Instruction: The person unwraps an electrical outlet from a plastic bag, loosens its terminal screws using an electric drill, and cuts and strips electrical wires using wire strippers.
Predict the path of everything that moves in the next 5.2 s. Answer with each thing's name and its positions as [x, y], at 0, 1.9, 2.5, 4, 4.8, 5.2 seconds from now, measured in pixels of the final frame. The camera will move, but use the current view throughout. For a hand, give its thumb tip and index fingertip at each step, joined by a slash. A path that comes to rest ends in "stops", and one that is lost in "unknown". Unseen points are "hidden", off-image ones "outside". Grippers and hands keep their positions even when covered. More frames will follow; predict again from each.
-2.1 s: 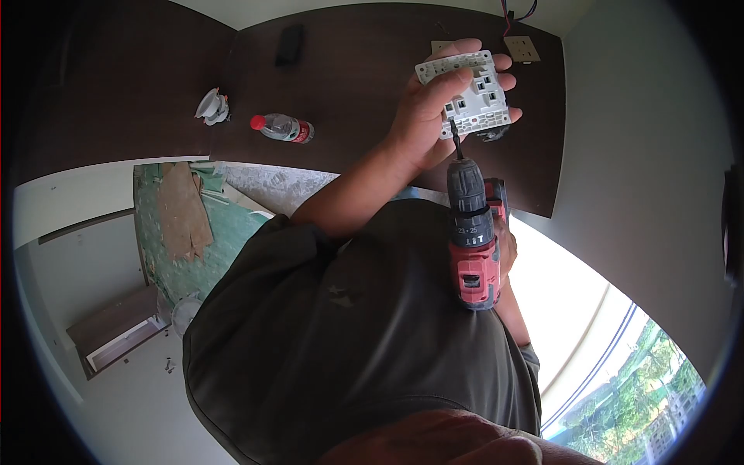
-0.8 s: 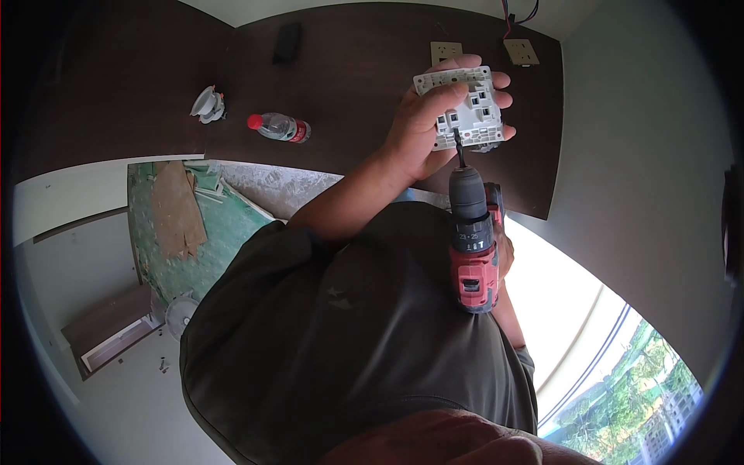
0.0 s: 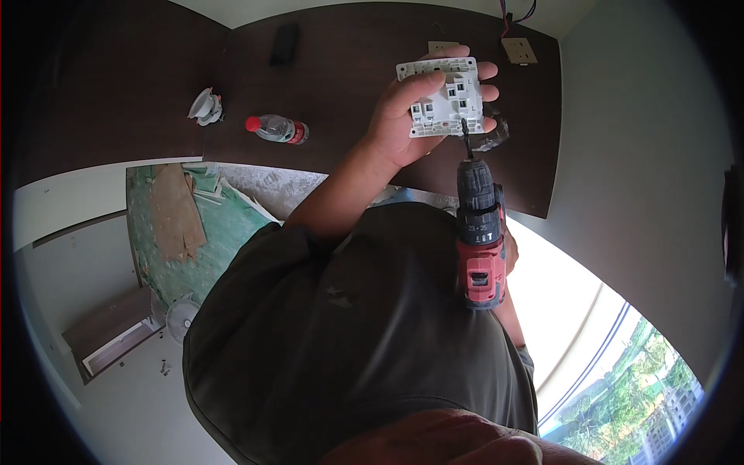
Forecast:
white electrical outlet module: [442, 99] [442, 104] [439, 97] [414, 113] [418, 130] [411, 134]
red cordless drill: [481, 236] hidden [485, 233] [462, 241] [460, 242] [457, 248]
left hand: [433, 73]/[467, 48] [427, 75]/[462, 55] [409, 66]/[461, 61] [416, 82]/[435, 93] [438, 110]/[444, 120] [430, 120]/[435, 123]

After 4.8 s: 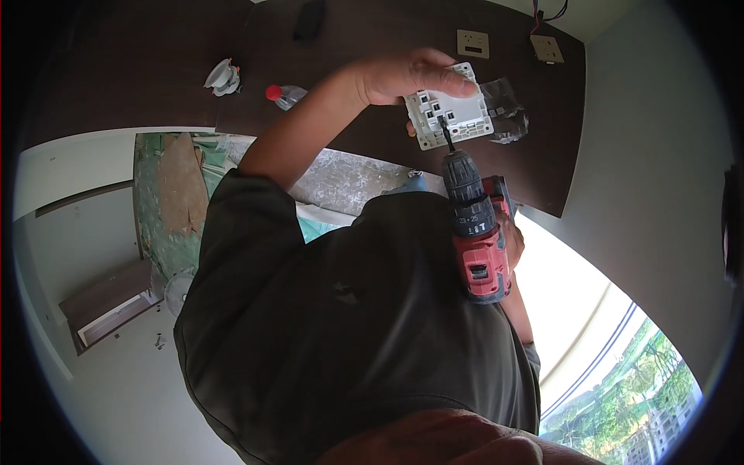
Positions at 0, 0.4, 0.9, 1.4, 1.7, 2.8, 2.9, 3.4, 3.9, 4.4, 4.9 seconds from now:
white electrical outlet module: [448, 108] [440, 111] [432, 107] [433, 97] [436, 96] [429, 104] [430, 105] [434, 83] [434, 82] [413, 51] [439, 48]
red cordless drill: [477, 229] [473, 235] [477, 232] [486, 226] [484, 225] [488, 233] [488, 234] [500, 228] [571, 184] [573, 147] [572, 154]
left hand: [471, 88]/[474, 102] [462, 97]/[464, 104] [457, 94]/[459, 97] [450, 70]/[457, 85] [458, 78]/[459, 89] [452, 88]/[456, 97] [452, 88]/[456, 97] [449, 65]/[453, 73] [430, 57]/[443, 67] [418, 44]/[418, 45] [437, 59]/[443, 39]
right hand: [460, 232]/[478, 213] [459, 234]/[475, 216] [461, 234]/[477, 212] [470, 228]/[486, 211] [467, 227]/[482, 208] [479, 227]/[483, 214] [472, 231]/[485, 216] [482, 226]/[500, 209] [552, 180]/[562, 173] [562, 146]/[577, 145] [550, 176]/[561, 177]

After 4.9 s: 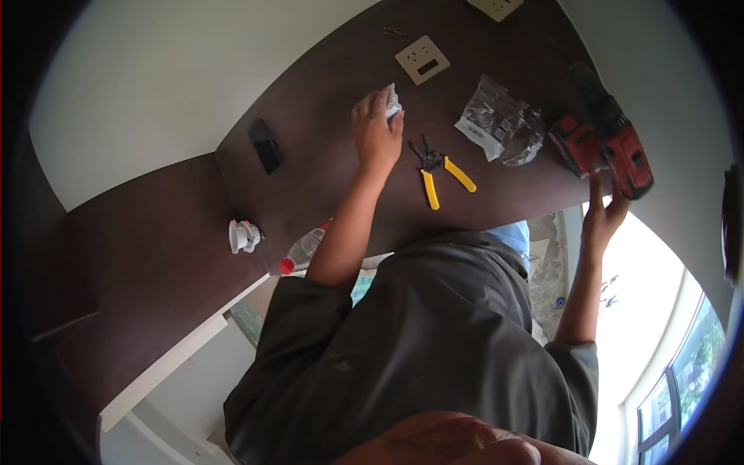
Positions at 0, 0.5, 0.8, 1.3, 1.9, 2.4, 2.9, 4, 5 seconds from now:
white electrical outlet module: [392, 102] [394, 101] [394, 110] [395, 125] stops
left hand: [400, 115]/[387, 89] [406, 122]/[391, 94] [392, 58]/[387, 40] [395, 2]/outside outside outside outside outside outside
right hand: [594, 176]/[606, 167] [416, 70]/[403, 66] [294, 24]/[267, 33] [275, 5]/[238, 30] [529, 29]/[512, 44] outside outside outside outside

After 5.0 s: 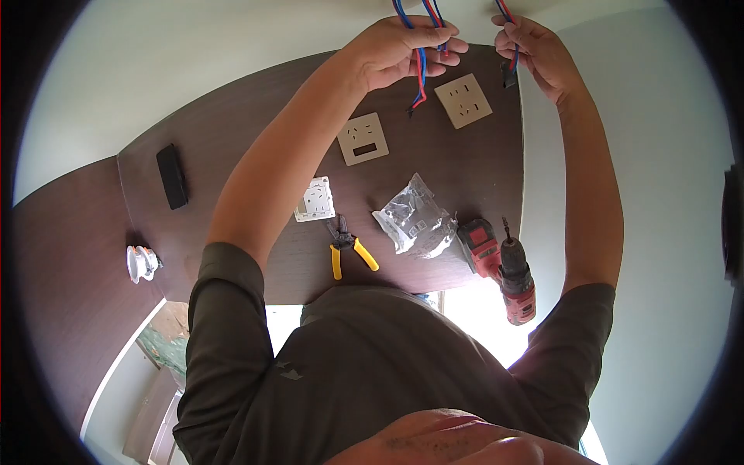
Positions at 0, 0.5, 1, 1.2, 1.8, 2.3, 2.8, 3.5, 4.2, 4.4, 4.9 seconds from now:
yellow-handled wire strippers: [345, 245] [345, 245] [345, 245] [345, 245] [331, 275] [343, 248] stops
grey-handled pliers: hidden hidden hidden hidden hidden [482, 321] [482, 321] [482, 335] [423, 292] [415, 190] [420, 46]
long red and blue wire bundle: [420, 60] [430, 48] [443, 33] [449, 26] stops
taped red and blue wire bundle: [514, 49] [496, 62] [475, 78] [466, 86] stops

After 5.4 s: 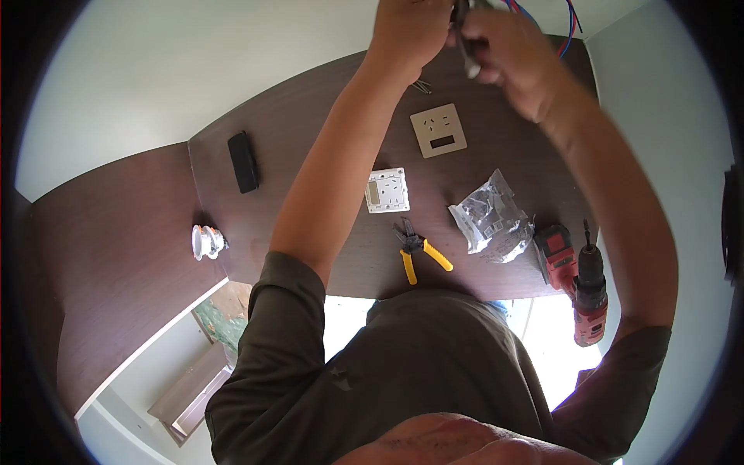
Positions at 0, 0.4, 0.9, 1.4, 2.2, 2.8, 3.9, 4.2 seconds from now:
grey-handled pliers: [465, 33] [489, 41] [505, 21] [546, 14] [548, 8] [557, 5] [542, 48] [554, 45]
long red and blue wire bundle: [517, 9] [517, 9] [511, 3] outside [537, 42] [523, 26] [505, 22] [500, 21]
left hand: outside/[467, 11] outside/[462, 7] outside [504, 18]/[515, 20] [531, 0]/[543, 12] outside/[526, 8] outside outside
right hand: [468, 45]/[461, 40] [496, 48]/[490, 61] [492, 8]/[498, 32] [540, 19]/[543, 36] [546, 4]/[549, 25] [545, 2]/[553, 19] [546, 67]/[564, 89] [566, 59]/[569, 79]

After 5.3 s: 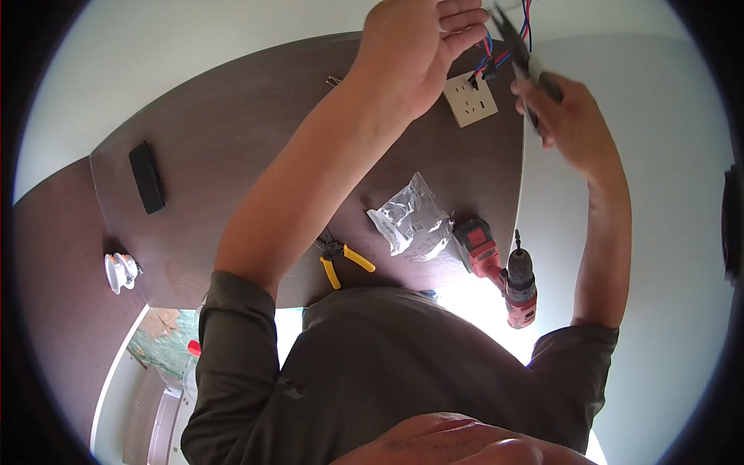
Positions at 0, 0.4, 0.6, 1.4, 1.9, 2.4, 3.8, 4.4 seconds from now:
grey-handled pliers: [524, 67] [523, 72] [523, 38] [516, 41] [436, 206] [407, 315] [424, 212] [428, 207]
left hand: outside outside/[456, 0] [427, 6]/[439, 7] [415, 17]/[431, 20] [318, 170]/[353, 169] [279, 389]/[267, 379] [373, 270]/[376, 264] [397, 222]/[407, 205]
right hand: [520, 78]/[518, 101] [522, 83]/[519, 100] [509, 29]/[521, 62] [519, 22]/[508, 56] [446, 236]/[445, 227] [413, 338]/[404, 311] [416, 227]/[438, 207] [419, 243]/[435, 221]

